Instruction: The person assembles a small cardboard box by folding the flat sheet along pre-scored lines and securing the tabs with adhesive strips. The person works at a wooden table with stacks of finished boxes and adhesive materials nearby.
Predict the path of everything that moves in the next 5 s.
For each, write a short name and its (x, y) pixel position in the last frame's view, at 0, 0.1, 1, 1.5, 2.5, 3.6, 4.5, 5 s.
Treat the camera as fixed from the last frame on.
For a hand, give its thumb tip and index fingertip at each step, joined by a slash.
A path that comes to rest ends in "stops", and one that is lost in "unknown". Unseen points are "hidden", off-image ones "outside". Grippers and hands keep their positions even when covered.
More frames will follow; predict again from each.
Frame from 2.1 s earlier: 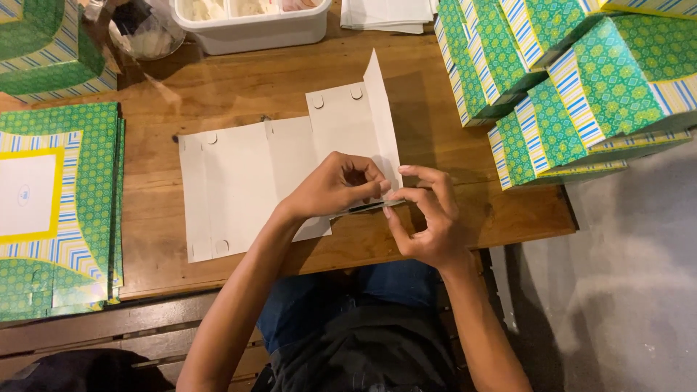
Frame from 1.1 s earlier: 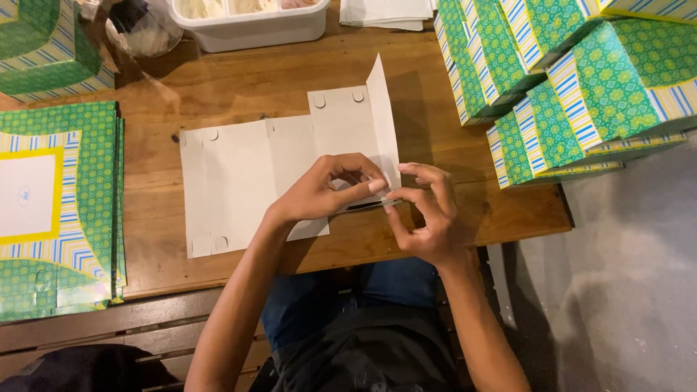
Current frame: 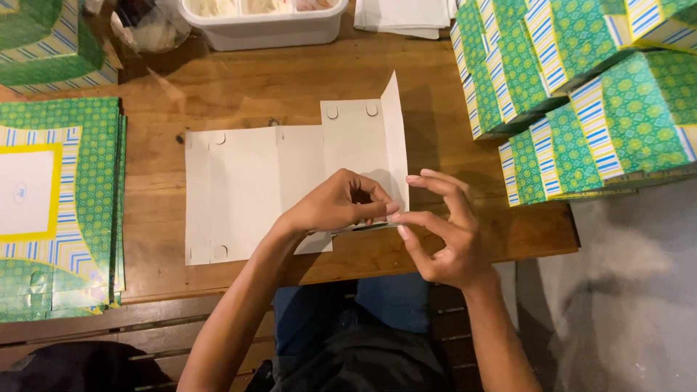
cardboard box blank, white inside and green patterned outside: (305, 180) (305, 183) (303, 174) (305, 179) (314, 191) (347, 191) (285, 172) (256, 178)
left hand: (392, 210)/(394, 214) (393, 211)/(396, 213) (361, 171)/(378, 168) (358, 184)/(367, 186) (347, 261)/(357, 259) (298, 243)/(308, 241) (279, 263)/(277, 241) (217, 250)/(216, 244)
right hand: (399, 223)/(396, 221) (401, 223)/(397, 224) (390, 217)/(395, 217) (393, 218)/(395, 221) (422, 156)/(452, 113) (423, 253)/(416, 226) (293, 308)/(285, 238) (293, 264)/(275, 268)

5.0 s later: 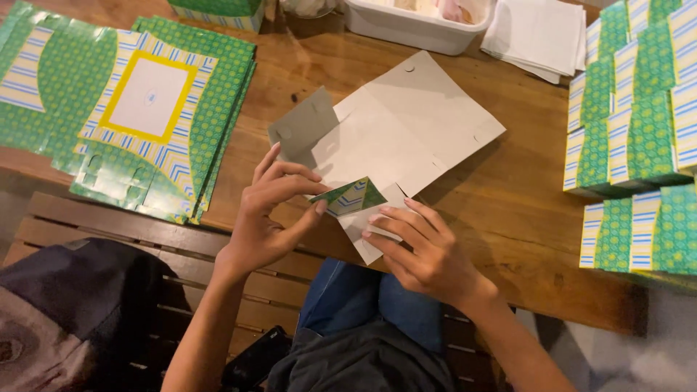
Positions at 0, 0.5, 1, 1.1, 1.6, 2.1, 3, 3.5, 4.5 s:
cardboard box blank, white inside and green patterned outside: (381, 150) (365, 146) (367, 144) (367, 144) (369, 145) (366, 144) (355, 145) (352, 143) (370, 159)
left hand: (325, 201)/(329, 195) (330, 209)/(329, 200) (335, 221)/(336, 217) (338, 221)/(337, 217) (340, 224)/(339, 219) (339, 230)/(339, 226) (328, 235)/(330, 229) (335, 242)/(335, 235) (301, 212)/(299, 201)
right hand: (380, 239)/(364, 236) (352, 217)/(350, 223) (350, 225)/(351, 230) (350, 226)/(352, 231) (357, 231)/(353, 232) (357, 226)/(348, 230) (353, 223)/(349, 230) (342, 226)/(345, 207) (370, 227)/(376, 179)

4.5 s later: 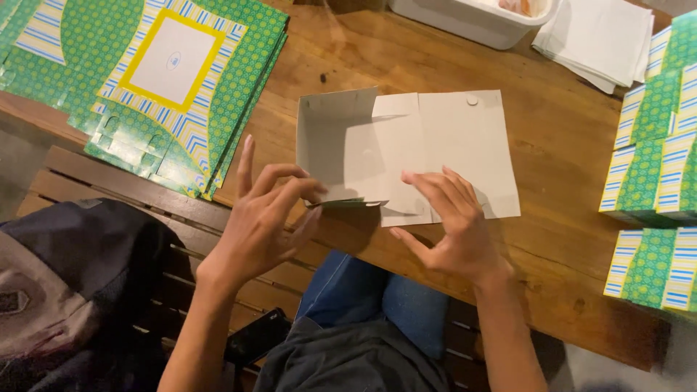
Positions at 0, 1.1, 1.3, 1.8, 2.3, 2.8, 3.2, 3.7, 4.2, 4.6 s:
cardboard box blank, white inside and green patterned outside: (401, 156) (453, 191) (445, 187) (435, 188) (443, 190) (437, 178) (432, 173) (421, 179) (416, 180) (411, 183)
left hand: (320, 204)/(320, 192) (373, 231)/(385, 232) (374, 230)/(381, 226) (372, 228)/(378, 222) (379, 245)/(384, 248) (385, 233)/(402, 237) (376, 228)/(395, 238) (378, 225)/(389, 233) (373, 246)/(389, 240) (384, 245)/(389, 240)
right hand: (391, 228)/(404, 179) (488, 246)/(480, 240) (476, 243)/(463, 236) (454, 249)/(448, 246) (460, 239)/(456, 240) (437, 230)/(441, 228) (424, 199)/(425, 213) (412, 208)/(396, 218) (407, 207)/(402, 217) (414, 217)/(407, 227)

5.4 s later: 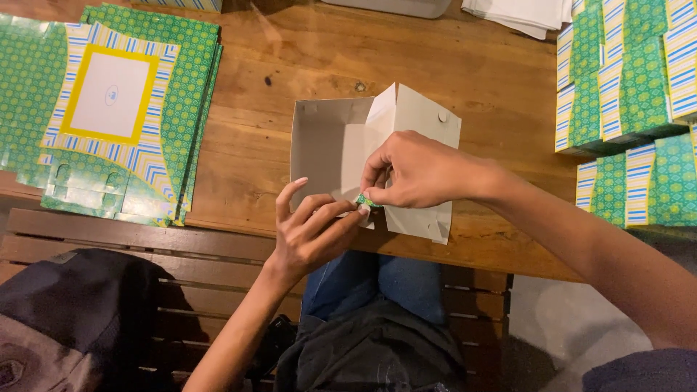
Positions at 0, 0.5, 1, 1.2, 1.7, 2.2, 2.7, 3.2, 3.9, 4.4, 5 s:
cardboard box blank, white inside and green patterned outside: (375, 161) (375, 163) (372, 162) (372, 160) (368, 157) (368, 158) (368, 160) (361, 156) stops
left hand: (357, 215)/(359, 219) (355, 223)/(360, 222) (356, 219)/(361, 219) (355, 217)/(359, 217) (361, 224)/(363, 216) (346, 225)/(355, 224) (350, 224)/(356, 223) (355, 217)/(356, 217) (334, 195)/(334, 193) (351, 212)/(348, 214) (346, 234)/(351, 220)
right hand: (373, 190)/(375, 198) (371, 193)/(373, 200) (366, 199)/(374, 209) (366, 198)/(372, 207) (370, 202)/(373, 206) (365, 204)/(366, 206) (366, 207)/(367, 209) (366, 224)/(364, 214) (370, 221)/(371, 220) (372, 222)/(370, 222) (394, 211)/(395, 212)

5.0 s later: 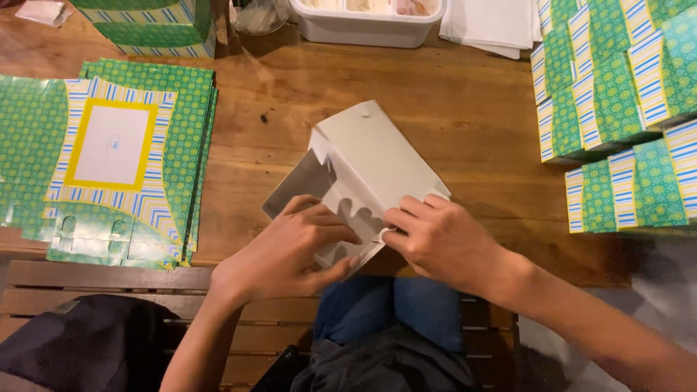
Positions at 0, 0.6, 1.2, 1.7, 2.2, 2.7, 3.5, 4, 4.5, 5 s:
cardboard box blank, white inside and green patterned outside: (357, 187) (378, 186) (385, 168) (393, 164) (406, 151) (412, 148) (449, 143) (467, 153) (449, 159) (444, 156)
left hand: (355, 263)/(357, 248) (367, 276)/(366, 269) (344, 248)/(354, 242) (352, 381)/(315, 383) (332, 343)/(339, 324) (331, 175)/(339, 161) (406, 180)/(405, 183) (418, 187)/(417, 188) (453, 213)/(450, 201) (419, 209)/(417, 203)
right hand: (397, 235)/(398, 236) (433, 224)/(426, 225) (446, 169)/(454, 182) (465, 133)/(462, 153) (472, 119)/(462, 131) (388, 207)/(390, 179) (487, 218)/(475, 213) (495, 235)/(483, 237) (484, 221)/(473, 223) (485, 218)/(474, 220)

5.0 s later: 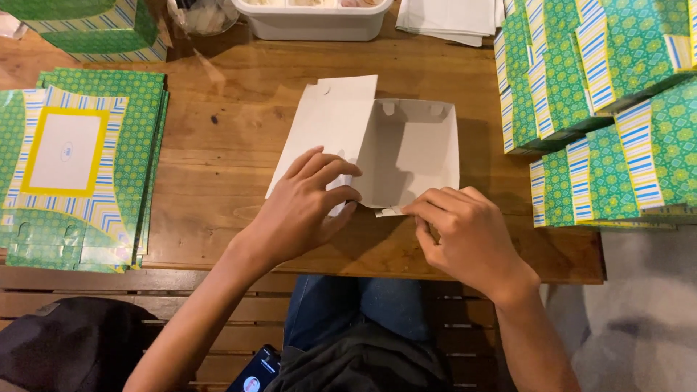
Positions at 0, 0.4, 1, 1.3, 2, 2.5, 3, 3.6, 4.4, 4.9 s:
cardboard box blank, white inside and green patterned outside: (370, 150) (369, 161) (376, 149) (374, 154) (378, 155) (382, 155) (386, 155) (394, 149) (395, 157) (394, 158)
left hand: (356, 206)/(354, 201) (381, 202)/(374, 206) (377, 181)/(380, 177) (393, 189)/(391, 192) (386, 188)/(397, 183) (393, 192)/(403, 189) (396, 193)/(401, 192) (401, 204)/(397, 196) (387, 222)/(404, 187) (383, 221)/(403, 191)
right hand: (421, 214)/(410, 217) (403, 214)/(404, 213) (412, 210)/(410, 215) (406, 211)/(402, 215) (411, 199)/(407, 210) (410, 201)/(406, 214) (410, 201)/(406, 212) (416, 199)/(409, 210) (404, 205)/(413, 204) (402, 205)/(409, 212)

